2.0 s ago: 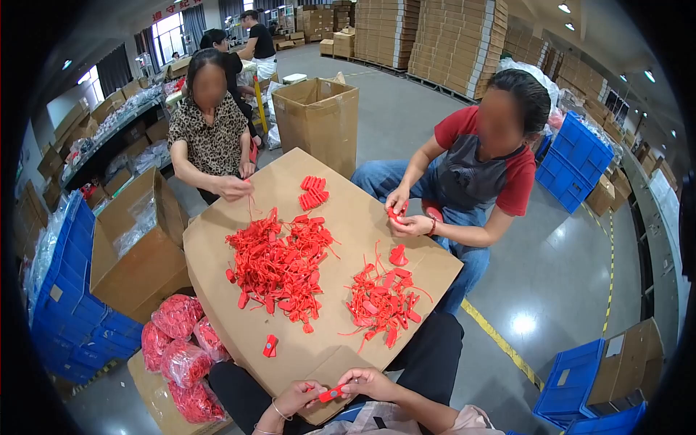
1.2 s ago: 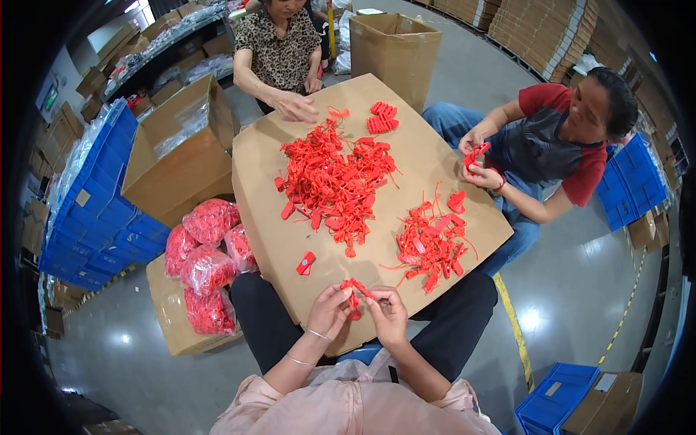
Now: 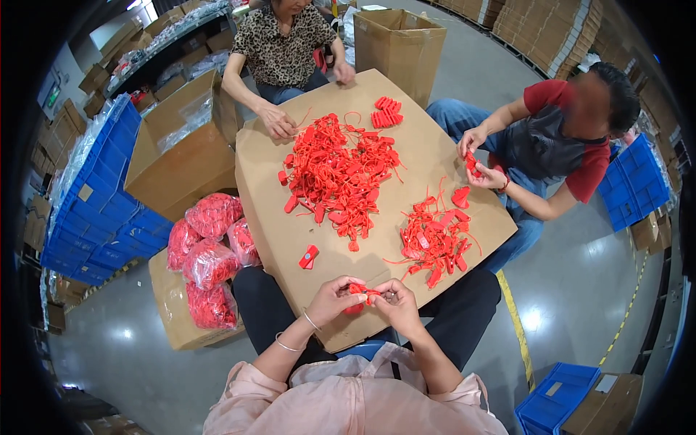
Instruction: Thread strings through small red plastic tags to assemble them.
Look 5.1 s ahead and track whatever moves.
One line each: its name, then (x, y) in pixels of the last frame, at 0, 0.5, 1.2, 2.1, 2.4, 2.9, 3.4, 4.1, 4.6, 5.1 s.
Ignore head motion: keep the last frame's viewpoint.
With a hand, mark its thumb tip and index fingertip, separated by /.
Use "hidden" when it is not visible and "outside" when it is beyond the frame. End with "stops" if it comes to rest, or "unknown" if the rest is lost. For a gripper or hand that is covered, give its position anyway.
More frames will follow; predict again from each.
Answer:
red plastic tag with string: (360, 296) (350, 290) (351, 290) (363, 320) (366, 312) (403, 151) hidden hidden hidden hidden
flat red plastic tag: (309, 257) (309, 257) (309, 257) (309, 257) (309, 257) (311, 249) (312, 251) (316, 259) (313, 287) (330, 286)
flat red plastic tag: (309, 261) (309, 261) (309, 261) (309, 261) (309, 261) hidden hidden (325, 253) stops
red knotted string with end pieces: hidden hidden hidden hidden hidden hidden hidden hidden (376, 274) (364, 294)
left hand: (361, 296)/(364, 284) (344, 286)/(344, 282) (334, 287)/(332, 285) (358, 322)/(358, 313) (360, 312)/(362, 305) (316, 254)/(311, 245) (312, 253)/(308, 249) (327, 258)/(322, 255) (323, 284)/(325, 288) (344, 286)/(341, 291)
right hand: (372, 297)/(375, 292) (357, 301)/(360, 289) (378, 296)/(382, 282) (376, 315)/(374, 310) (376, 310)/(370, 305) (412, 145)/(401, 142) (357, 249)/(349, 248) (393, 269)/(395, 265) (334, 297)/(340, 291) (335, 329)/(336, 322)

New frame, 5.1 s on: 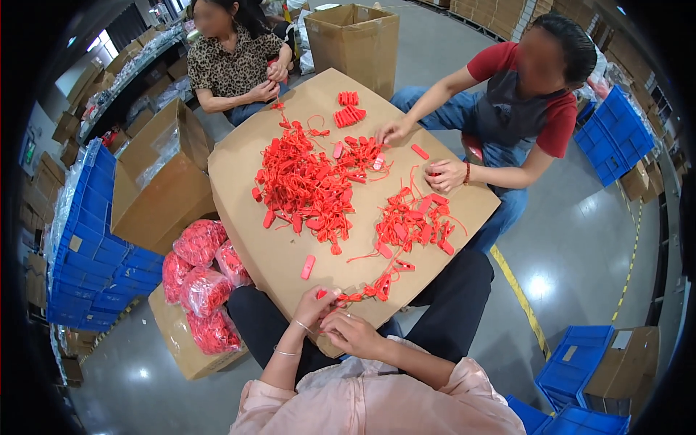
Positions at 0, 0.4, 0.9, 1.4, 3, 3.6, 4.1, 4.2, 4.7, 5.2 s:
flat red plastic tag: (321, 294) (314, 275) (311, 289) (325, 317) (341, 311) (343, 311) (348, 309) (349, 308) (348, 305) (341, 302)
red knotted string with end pieces: (353, 297) (340, 281) (339, 291) (341, 297) (342, 295) (342, 294) (343, 293) (343, 293) (343, 291) (347, 288)
tangle of red strings and tags: (388, 277) (383, 268) stops
left hand: (335, 291)/(333, 296) (326, 276)/(323, 273) (324, 284)/(328, 282) (334, 305)/(335, 292) (337, 306)/(345, 317) (341, 305)/(350, 316) (346, 303)/(353, 314) (346, 304)/(355, 314) (353, 305)/(361, 308) (347, 303)/(353, 306)
right hand: (331, 336)/(330, 329) (335, 334)/(334, 330) (349, 321)/(345, 315) (355, 310)/(354, 306) (360, 309)/(360, 306) (360, 309)/(361, 305) (363, 310)/(365, 306) (364, 310)/(365, 306) (363, 306)/(365, 302) (350, 306)/(354, 300)

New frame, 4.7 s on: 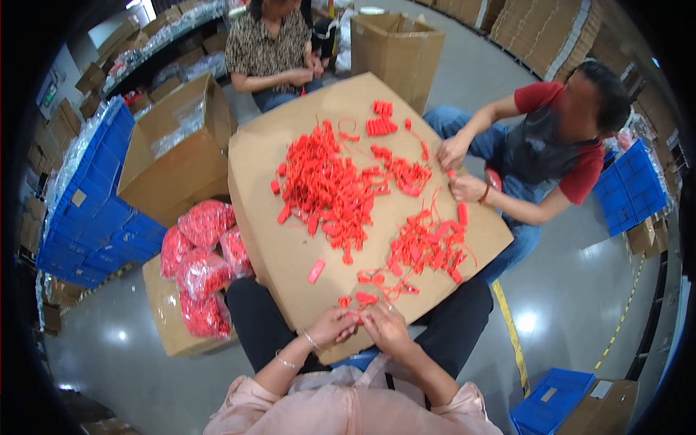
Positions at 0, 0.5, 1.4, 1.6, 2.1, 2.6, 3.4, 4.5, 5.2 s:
flat red plastic tag: (352, 316) (347, 310) (357, 308) (367, 291) hidden hidden hidden hidden hidden
red knotted string with end pieces: (348, 301) (353, 300) (350, 318) (344, 312) (351, 316) (356, 324) (327, 314) (344, 310) (360, 319)
left hand: (355, 316)/(362, 320) (351, 314)/(356, 318) (356, 290)/(357, 296) (348, 299)/(347, 300) (346, 295)/(349, 292) (356, 319)/(360, 322) (327, 286)/(334, 290) (345, 306)/(341, 304) (355, 315)/(352, 312)
right hand: (366, 319)/(369, 316) (354, 318)/(359, 313) (389, 287)/(383, 290) (395, 280)/(389, 282) (355, 314)/(352, 310) (370, 303)/(364, 286) (325, 309)/(323, 303) (350, 304)/(351, 302) (360, 307)/(359, 304)

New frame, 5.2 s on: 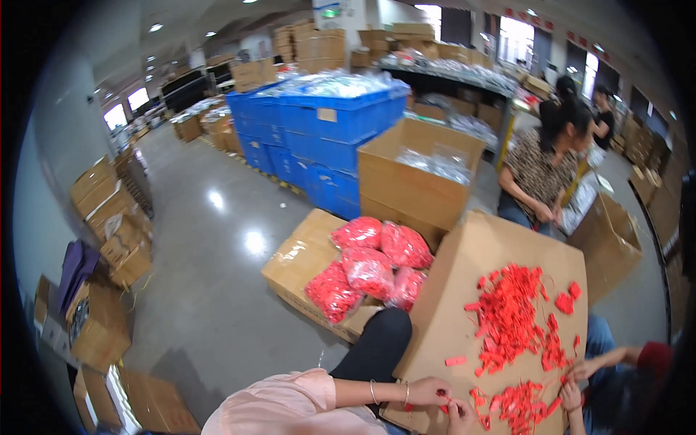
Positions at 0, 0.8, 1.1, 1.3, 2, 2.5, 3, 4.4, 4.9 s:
flat red plastic tag: hidden (429, 403) (428, 415) (440, 401) (430, 418) (447, 396) (453, 399) (448, 397) (444, 402)
red knotted string with end pieces: (444, 408) (433, 405) (427, 413) (427, 400) (419, 411) (441, 393) (453, 399) (446, 396) (441, 402)
left hand: (446, 403)/(444, 399) (443, 399)/(441, 401) (439, 412)/(433, 415) (444, 391)/(439, 398) (430, 412)/(425, 416) (440, 387)/(444, 391) (446, 396)/(450, 393) (438, 387)/(439, 385) (443, 394)/(444, 394)
right hand: (453, 401)/(453, 399) (447, 404)/(446, 402) (447, 403)/(445, 401) (442, 407)/(444, 401) (439, 423)/(442, 417) (457, 412)/(460, 409) (454, 407)/(458, 403) (456, 406)/(465, 400) (443, 407)/(442, 401)

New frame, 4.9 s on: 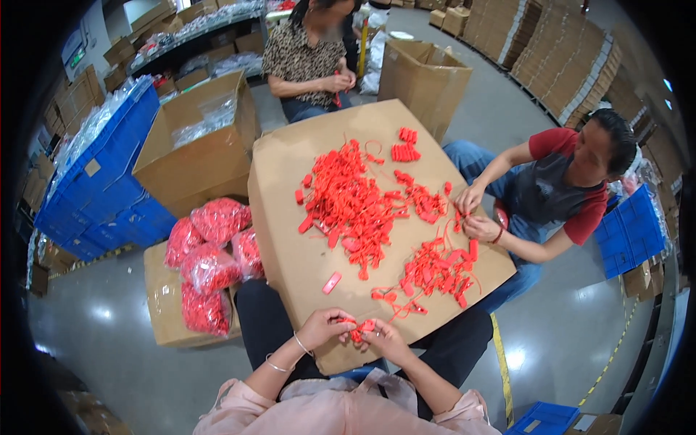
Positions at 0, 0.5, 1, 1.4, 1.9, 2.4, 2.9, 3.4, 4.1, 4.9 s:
flat red plastic tag: (361, 330) (456, 60) hidden hidden hidden hidden hidden hidden hidden hidden
flat red plastic tag: (332, 283) (339, 281) (334, 280) (326, 283) (318, 291) (309, 290) (350, 284) (340, 268) (331, 273) (329, 258)
red knotted string with end pieces: (359, 332) (456, 60) hidden hidden hidden hidden hidden hidden hidden hidden
tangle of red strings and tags: (398, 301) (398, 301) (398, 301) (392, 297) (395, 275) (378, 293) (373, 292) (375, 295) (359, 291) (373, 289)
left hand: (351, 325)/(354, 323) (342, 289)/(335, 278) (331, 286)/(326, 279) (324, 290)/(320, 281) (317, 295)/(311, 290) (314, 294)/(311, 293) (357, 285)/(350, 285) (350, 273)/(350, 275) (344, 280)/(342, 283) (342, 263)/(344, 267)
right hand: (364, 334)/(360, 329) (465, 80)/(457, 80) (424, 276)/(420, 272) (387, 307)/(389, 300) (377, 284)/(380, 281) (332, 313)/(334, 305) (378, 304)/(381, 299) (417, 289)/(419, 288) (369, 291)/(373, 282) (392, 278)/(397, 276)

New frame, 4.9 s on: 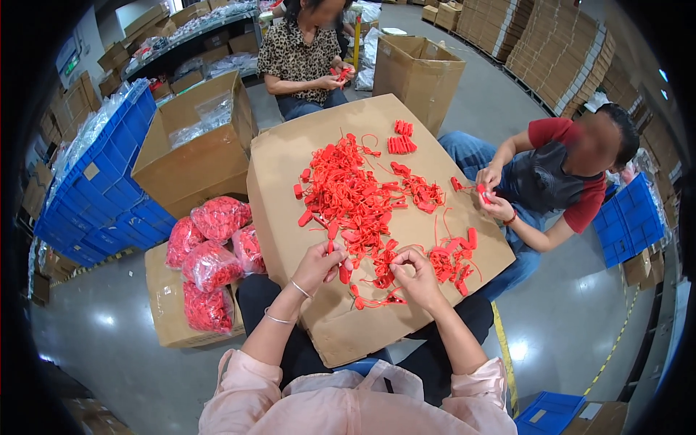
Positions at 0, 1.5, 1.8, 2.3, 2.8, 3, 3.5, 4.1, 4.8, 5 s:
flat red plastic tag: (329, 248) (323, 259) (304, 268) (308, 274) (297, 274) (314, 276) (328, 292) (345, 319) (351, 318) (354, 322)
red knotted string with end pieces: (345, 269) (338, 281) (327, 276) (336, 281) (343, 292) (353, 299) (359, 305) stops
left hand: (343, 253)/(345, 257) (337, 266)/(341, 269) (319, 273)/(323, 276) (322, 277)/(327, 280) (308, 272)/(314, 275) (325, 276)/(329, 280) (342, 296)/(340, 290) (356, 326)/(353, 328) (354, 324)/(357, 309) (355, 328)/(360, 318)
right hand: (393, 266)/(397, 264) (428, 240)/(428, 243) (420, 244)/(420, 247) (352, 294)/(353, 279) (379, 321)/(375, 314) (401, 328)/(397, 319) (376, 322)/(376, 318) (367, 331)/(367, 324) (376, 326)/(376, 321) (373, 327)/(374, 322)

